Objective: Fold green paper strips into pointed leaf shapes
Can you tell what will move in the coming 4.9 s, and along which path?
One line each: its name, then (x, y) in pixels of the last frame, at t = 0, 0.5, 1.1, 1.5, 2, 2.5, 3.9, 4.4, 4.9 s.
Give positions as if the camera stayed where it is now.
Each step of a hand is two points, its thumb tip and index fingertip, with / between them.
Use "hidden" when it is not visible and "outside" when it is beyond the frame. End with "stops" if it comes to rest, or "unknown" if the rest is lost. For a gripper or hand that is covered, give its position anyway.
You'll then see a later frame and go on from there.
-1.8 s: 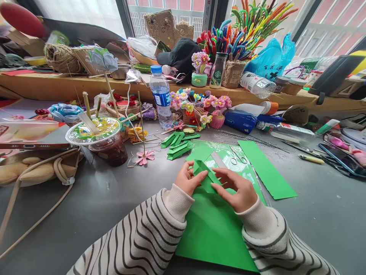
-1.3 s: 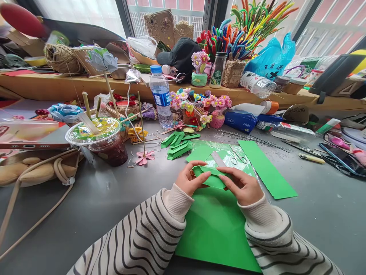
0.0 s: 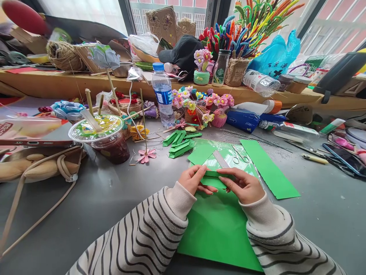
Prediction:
left hand: (209, 166)/(210, 172) (210, 168)/(210, 175) (214, 173)/(209, 171) (214, 174)/(210, 169) (213, 173)/(209, 168) (213, 173)/(208, 168) (212, 172)/(207, 164) (213, 172)/(208, 165) (214, 172)/(212, 173)

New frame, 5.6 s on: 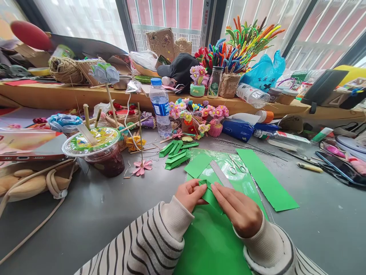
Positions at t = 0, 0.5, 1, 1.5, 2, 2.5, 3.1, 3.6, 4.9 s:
small folded green paper strip: (210, 196) (210, 195) (209, 196) (212, 191) (213, 194) (220, 208) (217, 207) (214, 201) (211, 199)
left hand: (211, 185)/(209, 186) (211, 184)/(208, 186) (212, 185)/(207, 187) (206, 181)/(205, 179) (210, 184)/(208, 183) (214, 191)/(215, 188) (214, 192)/(215, 190) (213, 190)/(213, 188) (208, 186)/(207, 184)
right hand: (223, 199)/(213, 190) (222, 199)/(212, 190) (219, 199)/(211, 189) (222, 189)/(219, 192) (221, 187)/(218, 197) (221, 194)/(227, 209) (218, 196)/(223, 207) (216, 195)/(220, 204) (219, 196)/(224, 204)

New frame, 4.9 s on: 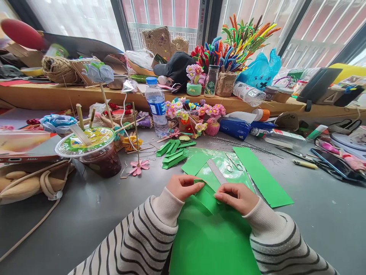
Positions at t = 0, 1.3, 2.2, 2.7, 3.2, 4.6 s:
left hand: (204, 184)/(203, 183) (210, 188)/(208, 187) (211, 187)/(204, 191) (208, 186)/(203, 189) (207, 185)/(202, 187) (210, 191)/(205, 196)
right hand: (216, 194)/(220, 202) (211, 192)/(215, 202) (210, 196)/(213, 203) (213, 194)/(215, 201) (214, 194)/(217, 200) (215, 192)/(217, 204)

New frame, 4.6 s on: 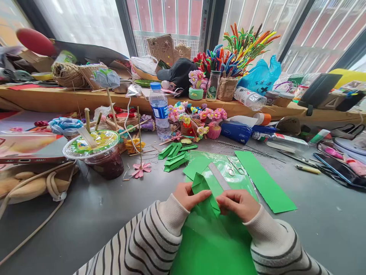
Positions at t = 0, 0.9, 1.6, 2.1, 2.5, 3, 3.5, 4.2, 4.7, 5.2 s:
small folded green paper strip: (205, 196) (210, 195) (210, 189) (211, 188) (212, 190) (210, 191) (212, 192) (212, 193) (208, 193) (209, 192)
left hand: (212, 195)/(206, 199) (218, 204)/(214, 209) (214, 193)/(208, 198) (211, 188)/(210, 188) (210, 186)/(211, 188) (204, 177)/(209, 188) (208, 185)/(211, 187) (211, 191)/(210, 189) (209, 188)/(196, 170) (213, 188)/(211, 189)
right hand: (217, 196)/(219, 208) (218, 188)/(225, 200) (222, 187)/(221, 184) (221, 188)/(218, 184) (220, 188)/(214, 182) (218, 192)/(213, 186) (222, 186)/(215, 186) (219, 191)/(215, 188) (215, 197)/(215, 195) (211, 198)/(214, 198)

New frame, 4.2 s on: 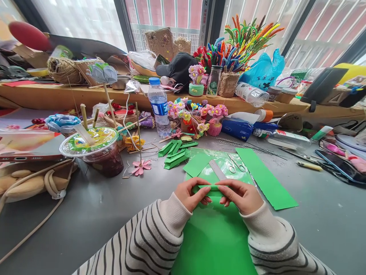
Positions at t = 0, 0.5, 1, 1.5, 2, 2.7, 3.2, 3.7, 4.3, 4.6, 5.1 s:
small folded green paper strip: (212, 191) (208, 191) (210, 189) (211, 196) (213, 204) (210, 192) (209, 194) stops
left hand: (212, 189)/(210, 186) (209, 186)/(196, 167) (214, 186)/(212, 186) (215, 191)/(204, 200) (219, 197)/(217, 201) (213, 187)/(212, 189) (213, 186)/(212, 189) (213, 186)/(212, 183) (213, 186)/(212, 185) stops
right hand: (220, 188)/(216, 186) (216, 195)/(216, 193) (212, 196)/(214, 195) (218, 189)/(217, 190) (216, 189)/(214, 193) (215, 189)/(218, 200) (212, 195)/(211, 198) (211, 197)/(210, 200) (213, 199)/(213, 202) stops

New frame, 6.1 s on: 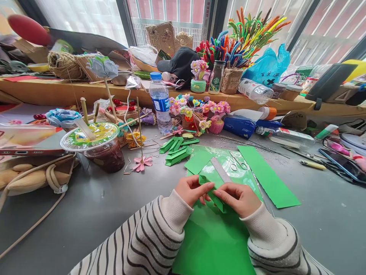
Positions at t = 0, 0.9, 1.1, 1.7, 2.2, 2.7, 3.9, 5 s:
small folded green paper strip: (212, 194) (213, 192) (212, 191) (210, 184) (212, 185) (215, 186) (214, 193) (219, 190)
left hand: (216, 185)/(212, 190) (213, 183)/(210, 188) (212, 182)/(209, 187) (208, 177)/(204, 181) (211, 180)/(208, 182) (214, 185)/(211, 183) (213, 188)/(212, 191) (215, 192)/(209, 195)
right hand: (215, 191)/(217, 200) (216, 190)/(220, 198) (217, 188)/(223, 198) (231, 177)/(229, 190) (216, 187)/(218, 193) (222, 186)/(221, 189) (219, 188)/(218, 189) (228, 181)/(226, 185)

